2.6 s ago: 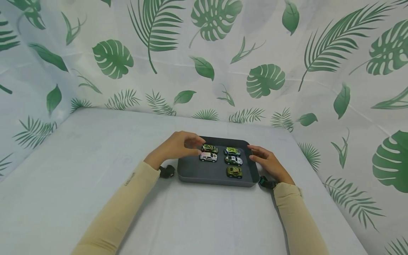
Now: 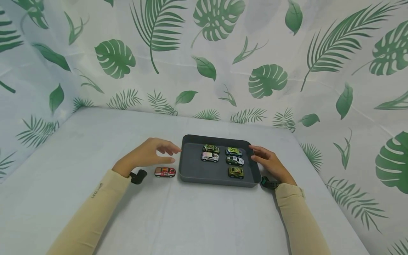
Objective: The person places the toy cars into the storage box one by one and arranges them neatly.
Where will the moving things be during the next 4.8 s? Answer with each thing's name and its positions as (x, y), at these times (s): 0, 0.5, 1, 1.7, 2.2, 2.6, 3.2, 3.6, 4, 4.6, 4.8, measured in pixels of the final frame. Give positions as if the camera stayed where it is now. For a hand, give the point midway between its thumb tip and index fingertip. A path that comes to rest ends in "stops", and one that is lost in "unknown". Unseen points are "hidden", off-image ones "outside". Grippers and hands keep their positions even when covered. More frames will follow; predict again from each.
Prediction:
red and white toy car: (165, 172) (165, 172) (165, 172) (165, 172) (166, 172) (167, 172) (167, 172) (166, 170) (165, 170) (166, 165) (166, 163)
left hand: (184, 155) (181, 160) (179, 164) (177, 169) (175, 173) (174, 174) (173, 174) (172, 173) (172, 172) (173, 168) (173, 166)

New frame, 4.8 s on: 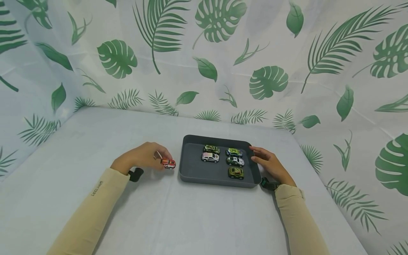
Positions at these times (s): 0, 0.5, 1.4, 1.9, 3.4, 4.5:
red and white toy car: (167, 163) (169, 160) (177, 158) (181, 158) (194, 159) (206, 163)
left hand: (174, 166) (176, 162) (184, 159) (190, 159) (204, 160) (215, 164)

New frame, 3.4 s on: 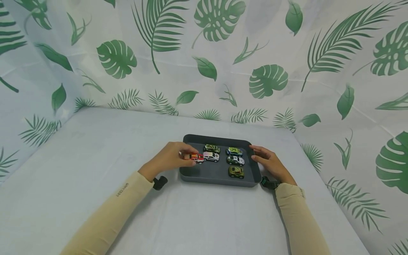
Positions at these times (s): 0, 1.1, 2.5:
red and white toy car: (194, 158) (206, 163) (214, 167)
left hand: (204, 159) (215, 163) (223, 165)

